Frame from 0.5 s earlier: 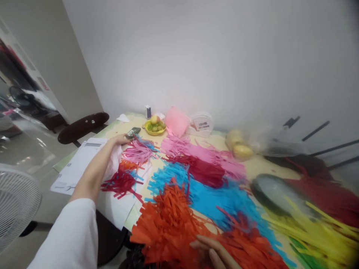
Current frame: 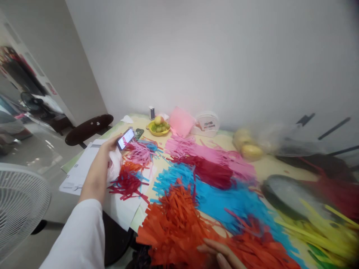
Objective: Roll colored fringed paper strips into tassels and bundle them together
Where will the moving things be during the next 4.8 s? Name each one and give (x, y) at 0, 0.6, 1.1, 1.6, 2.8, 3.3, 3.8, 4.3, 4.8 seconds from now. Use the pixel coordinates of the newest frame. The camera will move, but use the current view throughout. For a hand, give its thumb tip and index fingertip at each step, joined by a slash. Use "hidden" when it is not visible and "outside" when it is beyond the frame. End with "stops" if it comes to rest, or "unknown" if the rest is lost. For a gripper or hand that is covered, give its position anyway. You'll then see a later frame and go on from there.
pink fringed paper sheet: hidden hidden hidden hidden (196, 145) (210, 130) (215, 156) (236, 228) (247, 247)
left hand: (127, 137)/(126, 140) (134, 140)/(129, 138) (207, 189)/(206, 183) (164, 176)/(163, 163) (182, 143)/(184, 138) (202, 115)/(203, 116) (198, 162)/(202, 162) (203, 203)/(213, 197) (208, 232)/(220, 234)

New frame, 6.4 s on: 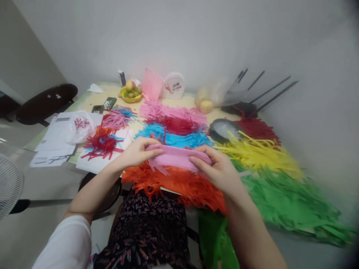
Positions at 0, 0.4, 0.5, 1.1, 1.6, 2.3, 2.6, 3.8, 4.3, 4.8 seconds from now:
pink fringed paper sheet: (177, 158) (177, 160) (177, 160) (175, 157) (175, 156) (174, 158) (173, 159) (175, 169) (184, 157) (185, 150)
left hand: (164, 152)/(160, 154) (159, 154)/(161, 158) (158, 155)/(159, 160) (161, 155)/(161, 153) (161, 153)/(162, 153) (160, 158)/(164, 153) (163, 158)/(162, 158) (167, 166)/(173, 167) (180, 153)/(189, 151) (181, 146)/(185, 146)
right hand: (190, 158)/(190, 160) (195, 164)/(191, 167) (196, 165)/(192, 169) (189, 160)/(186, 158) (193, 160)/(188, 157) (185, 161)/(184, 162) (185, 161)/(182, 157) (174, 169)/(171, 173) (185, 156)/(179, 156) (197, 146)/(190, 145)

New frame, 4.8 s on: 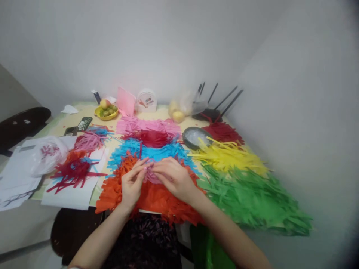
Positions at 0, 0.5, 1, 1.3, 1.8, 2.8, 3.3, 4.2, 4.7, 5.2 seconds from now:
pink fringed paper sheet: (150, 172) (146, 182) (143, 184) (137, 189) (134, 199) (139, 213) (142, 215) hidden (33, 197) (25, 193)
left hand: (146, 169)/(150, 167) (144, 168)/(147, 174) (151, 171)/(152, 172) (146, 176)/(147, 176) (142, 184)/(143, 184) (146, 197)/(144, 195) (146, 194)/(147, 190) (23, 185)/(29, 180) (86, 178)/(90, 178) (86, 173)/(89, 173)
right hand: (160, 166)/(155, 165) (188, 138)/(190, 136) unknown

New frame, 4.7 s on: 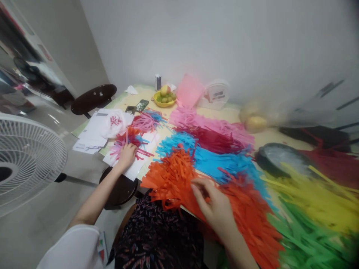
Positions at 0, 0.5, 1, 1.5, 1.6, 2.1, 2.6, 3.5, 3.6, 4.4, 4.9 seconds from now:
yellow fringed paper sheet: hidden hidden hidden outside outside outside outside outside (357, 86) (232, 168) (231, 169)
left hand: (137, 150)/(138, 151) (138, 145)/(139, 146) (148, 136)/(148, 134) outside outside outside/(351, 205) outside unknown
right hand: (194, 187)/(190, 185) (175, 178)/(171, 178) (260, 214)/(253, 212) outside outside outside outside outside outside (255, 171)/(257, 177) (267, 173)/(258, 166)

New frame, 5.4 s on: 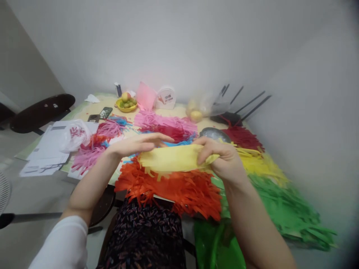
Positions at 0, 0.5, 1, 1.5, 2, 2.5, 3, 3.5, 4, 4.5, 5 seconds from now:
yellow fringed paper sheet: (176, 158) (183, 159) (184, 161) (173, 164) (173, 158) (176, 162) (174, 161) (174, 165) (175, 168) (174, 161) (172, 163)
left hand: (159, 154)/(172, 147) (173, 161)/(168, 158) (175, 159)/(165, 161) (166, 161)/(158, 162) (163, 154)/(157, 156) (156, 161)/(158, 164) (163, 159)/(156, 163) (163, 162)/(154, 164) (167, 165)/(162, 171) (159, 159)/(162, 162) (159, 162)/(162, 159)
right hand: (196, 156)/(198, 166) (197, 157)/(204, 168) (205, 156)/(204, 161) (178, 160)/(178, 163) (185, 158)/(187, 161) (191, 166)/(192, 171) (188, 163)/(189, 168) (185, 164)/(189, 167) (184, 167)/(189, 171) (189, 165)/(186, 166) (185, 167)/(181, 162)

